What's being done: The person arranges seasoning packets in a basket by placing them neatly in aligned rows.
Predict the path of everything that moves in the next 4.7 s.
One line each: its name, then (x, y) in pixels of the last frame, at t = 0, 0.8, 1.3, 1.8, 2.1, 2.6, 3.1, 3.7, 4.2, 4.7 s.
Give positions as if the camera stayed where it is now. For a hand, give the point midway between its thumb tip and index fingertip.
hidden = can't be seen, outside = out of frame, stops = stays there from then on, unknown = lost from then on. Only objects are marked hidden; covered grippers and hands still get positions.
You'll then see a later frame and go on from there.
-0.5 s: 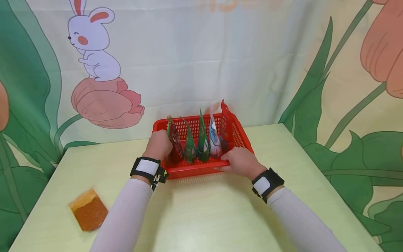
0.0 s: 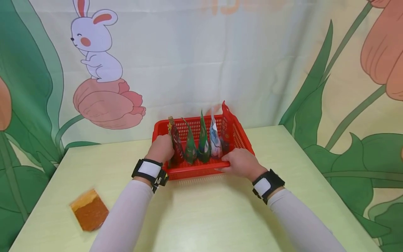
green and yellow seasoning packet: (170, 133) (170, 144) stops
clear packet of orange powder: (90, 210) (90, 210) (97, 209) (92, 209) (92, 208) (106, 200) (155, 186) (195, 181) (194, 166) (193, 157)
left hand: (172, 146) (134, 157) (103, 199) (101, 206) (101, 203) (109, 186) (149, 177) (184, 176) (182, 163) (193, 160)
right hand: (214, 165) (215, 164) (215, 164) (215, 164) (215, 164) (215, 164) (211, 164) (189, 179) (190, 171) (188, 180)

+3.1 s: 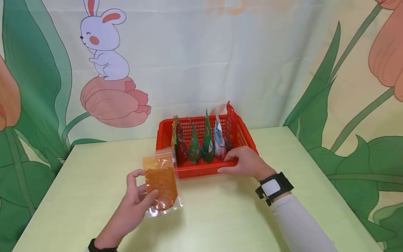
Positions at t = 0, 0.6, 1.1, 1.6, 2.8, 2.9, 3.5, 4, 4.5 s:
clear packet of orange powder: (161, 183) (201, 179) (201, 164) (199, 155) (169, 152) (167, 144) (166, 123) (170, 130) (173, 131)
left hand: (153, 174) (189, 175) (187, 161) (197, 158) (169, 159) (166, 151) (167, 130) (171, 141) (174, 141)
right hand: (214, 163) (193, 178) (194, 169) (192, 179) (220, 165) stops

